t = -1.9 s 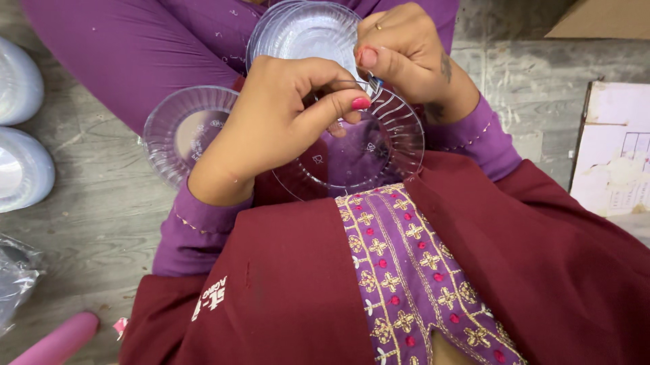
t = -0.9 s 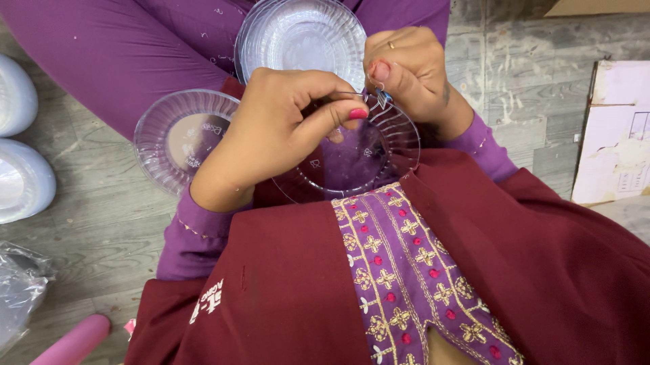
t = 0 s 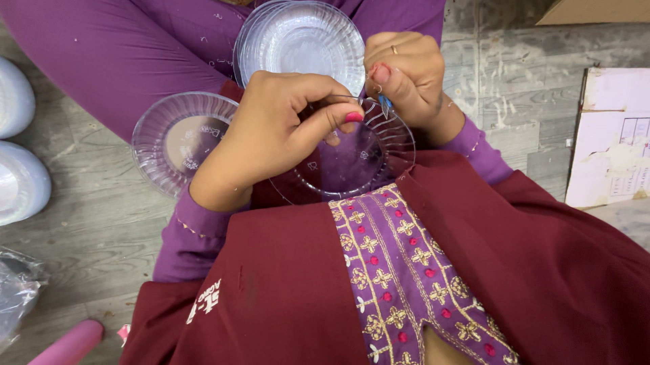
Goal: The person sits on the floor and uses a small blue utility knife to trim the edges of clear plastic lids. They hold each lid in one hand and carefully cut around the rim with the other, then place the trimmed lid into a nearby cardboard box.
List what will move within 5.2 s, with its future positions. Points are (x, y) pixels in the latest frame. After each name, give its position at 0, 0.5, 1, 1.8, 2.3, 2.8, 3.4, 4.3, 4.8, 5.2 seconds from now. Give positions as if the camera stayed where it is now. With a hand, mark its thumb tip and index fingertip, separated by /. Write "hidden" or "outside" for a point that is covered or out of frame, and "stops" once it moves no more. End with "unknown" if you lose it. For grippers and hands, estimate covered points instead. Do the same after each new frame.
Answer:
small blue utility knife: (385, 102) (388, 108) (391, 115) (383, 88) (387, 109) (395, 118) (388, 122) (369, 45) (333, 80) (372, 39)
clear fluted plastic lid: (340, 151) (341, 154) (343, 158) (331, 149) (336, 154) (338, 157) (319, 152) (310, 44) (324, 71) (320, 65)
left hand: (355, 107)/(355, 112) (354, 111)/(354, 115) (356, 117)/(357, 118) (334, 105)/(335, 105) (344, 112)/(344, 114) (348, 116)/(349, 117) (283, 106)/(292, 112) (271, 51)/(275, 20) (305, 82)/(313, 35) (295, 86)/(303, 39)
right hand: (378, 69)/(377, 88) (382, 77)/(382, 95) (386, 86)/(388, 105) (390, 55)/(384, 80) (383, 76)/(386, 98) (395, 87)/(396, 110) (399, 84)/(384, 97) (354, 56)/(351, 12) (327, 87)/(336, 70) (360, 52)/(365, 38)

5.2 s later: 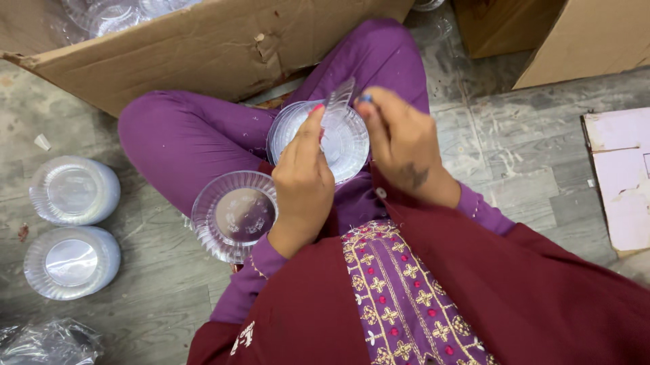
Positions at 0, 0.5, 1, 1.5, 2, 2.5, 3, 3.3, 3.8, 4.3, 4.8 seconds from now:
small blue utility knife: (366, 99) (371, 76) (357, 160) (355, 154) (372, 140) (359, 148) (360, 144) (360, 141) (361, 140) (352, 135) (351, 136)
clear fluted plastic lid: (331, 124) (331, 124) (308, 113) (302, 111) (308, 115) (307, 117) (310, 119) (311, 122) (308, 126) (304, 123) (302, 124)
left hand: (314, 142)/(316, 107) (310, 146)/(315, 113) (298, 143)/(303, 108) (295, 136)/(299, 104) (298, 140)/(305, 108) (297, 140)/(302, 106) (302, 139)/(305, 106) (301, 140)/(307, 108) (298, 139)/(302, 109) stops
right hand: (358, 109)/(361, 100) (367, 88)/(371, 84) (351, 165)/(351, 135) (346, 158)/(354, 132) (365, 138)/(372, 113) (349, 154)/(357, 129) (350, 149)/(359, 124) (349, 149)/(360, 119) (355, 142)/(361, 128) (359, 137)/(355, 143) (359, 135)/(357, 141)

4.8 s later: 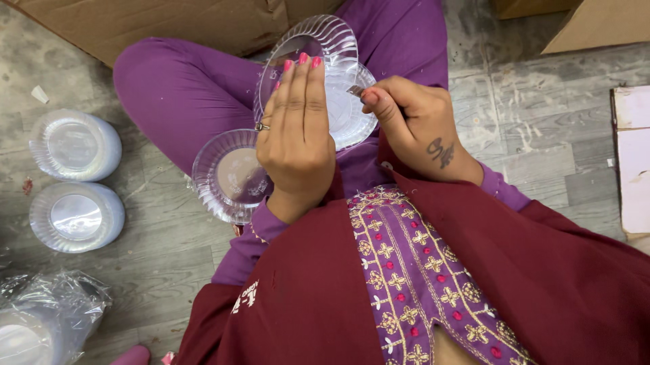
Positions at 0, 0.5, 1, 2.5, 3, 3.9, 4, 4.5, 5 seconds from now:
small blue utility knife: (361, 93) (378, 78) (379, 76) (394, 77) (404, 76) (418, 78) (417, 82) (407, 79) (477, 62)
clear fluted plastic lid: (308, 77) (310, 77) (310, 80) (327, 85) (332, 82) (347, 96) (346, 96) (333, 86) (340, 100)
left hand: (301, 90)/(312, 58) (304, 88)/(313, 58) (320, 88)/(320, 59) (330, 99)/(336, 72) (328, 101)/(337, 77) (334, 126)/(347, 112) (330, 130)/(345, 116) (317, 115)/(331, 101) (307, 80)/(291, 51)
right hand: (370, 92)/(367, 100) (388, 77)/(382, 92) (389, 75)/(381, 95) (406, 65)/(394, 96) (417, 65)/(401, 92) (434, 65)/(413, 101) (433, 75)/(411, 107) (420, 72)/(399, 100) (502, 55)/(457, 80)

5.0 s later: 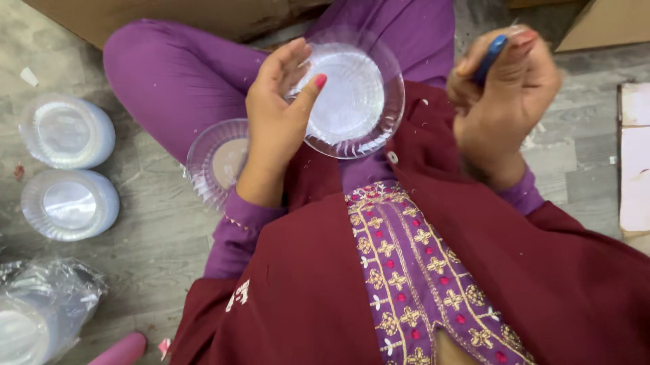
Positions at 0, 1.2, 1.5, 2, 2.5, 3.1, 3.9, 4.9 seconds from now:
small blue utility knife: (491, 57) (365, 92) (329, 82) (336, 76) (388, 74) (464, 60) (382, 61) (405, 78)
clear fluted plastic lid: (343, 93) (320, 92) (320, 92) (320, 92) (320, 92) (320, 92) hidden hidden
clear fluted plastic lid: (232, 162) (234, 155) (246, 132) (265, 118) (291, 84) (366, 13) (333, 95) (327, 97)
clear fluted plastic lid: hidden hidden hidden hidden hidden (235, 142) (244, 148) (304, 122)
left hand: (309, 71)/(292, 38) (221, 128)/(186, 115) (221, 115)/(186, 121) (227, 116)/(212, 124) (217, 95)/(198, 86) (297, 101)/(292, 83) (229, 130)/(207, 118) (239, 101)/(250, 88)
right hand: (519, 49)/(468, 75) (346, 113)/(353, 86) (294, 100)/(303, 84) (308, 84)/(320, 74) (348, 69)/(355, 61) (425, 20)/(435, 31) (364, 74)/(381, 56) (366, 70)/(378, 85)

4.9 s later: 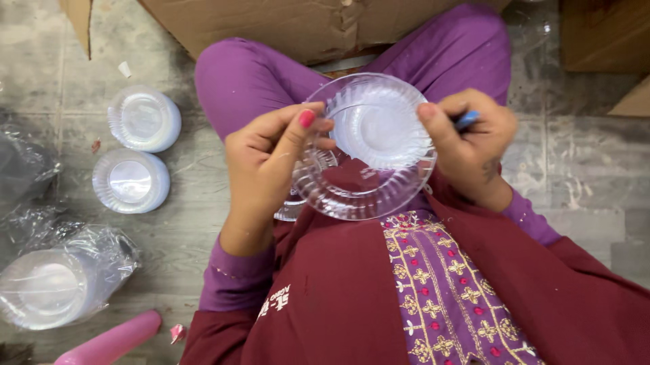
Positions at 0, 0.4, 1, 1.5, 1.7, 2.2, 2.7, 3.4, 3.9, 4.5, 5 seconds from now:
small blue utility knife: (465, 121) (528, 103) (478, 92) (398, 118) (487, 109) (474, 99) (455, 102) (526, 105) (516, 131) (467, 46) (369, 104)
clear fluted plastic lid: (364, 146) (406, 98) (383, 123) (383, 123) (383, 123) hidden hidden hidden hidden hidden hidden
clear fluted plastic lid: hidden hidden (295, 169) (313, 151) (361, 125) (392, 124) (392, 124) (392, 124) (392, 124) hidden hidden
clear fluted plastic lid: hidden hidden hidden hidden hidden (291, 168) (337, 100) (399, 102) (382, 97) (395, 45) (379, 118)
clear fluted plastic lid: hidden hidden hidden hidden hidden hidden (332, 104) (390, 108) (373, 103) (357, 107) (344, 104)
left hand: (305, 117)/(316, 107) (338, 149)/(337, 114) (282, 159)/(257, 141) (257, 107)/(238, 85) (275, 106)/(264, 88) (285, 163)/(247, 137) (294, 106)/(281, 83) (347, 130)/(333, 83) (336, 117)/(301, 79) (295, 108)/(286, 85) (281, 107)/(273, 91)
right hand: (427, 107)/(436, 123) (490, 75)/(496, 100) (446, 97)/(455, 92) (381, 128)/(379, 114) (439, 99)/(440, 97) (452, 101)/(466, 88) (408, 107)/(430, 74) (464, 84)/(490, 62) (452, 92)/(485, 74) (437, 40)/(443, 32) (360, 113)/(354, 88)

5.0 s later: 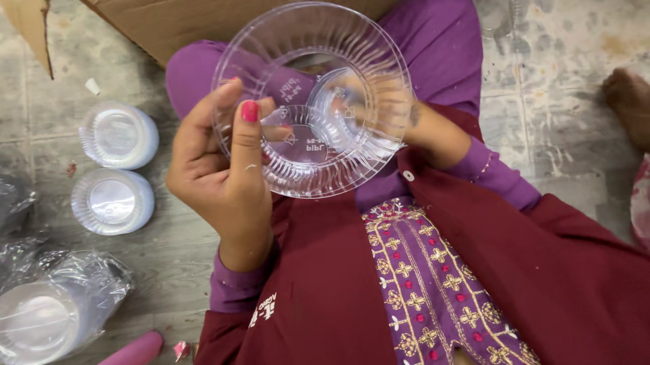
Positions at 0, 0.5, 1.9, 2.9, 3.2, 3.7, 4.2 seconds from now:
small blue utility knife: (343, 96) (452, 74) (501, 73) (495, 74) (565, 64) (436, 81) (387, 123)
clear fluted plastic lid: (312, 99) (324, 120) (406, 73) (403, 69) (471, 42) (355, 53) (343, 85)
clear fluted plastic lid: hidden hidden (283, 103) (348, 86) (360, 91) (368, 112) (368, 112)
left hand: (246, 109)/(236, 93) (249, 98)/(252, 94) (248, 89)/(240, 81) (293, 89)/(295, 87) (314, 98)/(313, 96) (342, 98)/(334, 64) (323, 103)/(314, 62)
right hand: (335, 107)/(327, 81) (413, 78)/(411, 92) (465, 48)/(465, 62) (468, 47)/(460, 59) (555, 18)/(571, 26) (422, 71)/(416, 54) (362, 137)/(367, 100)

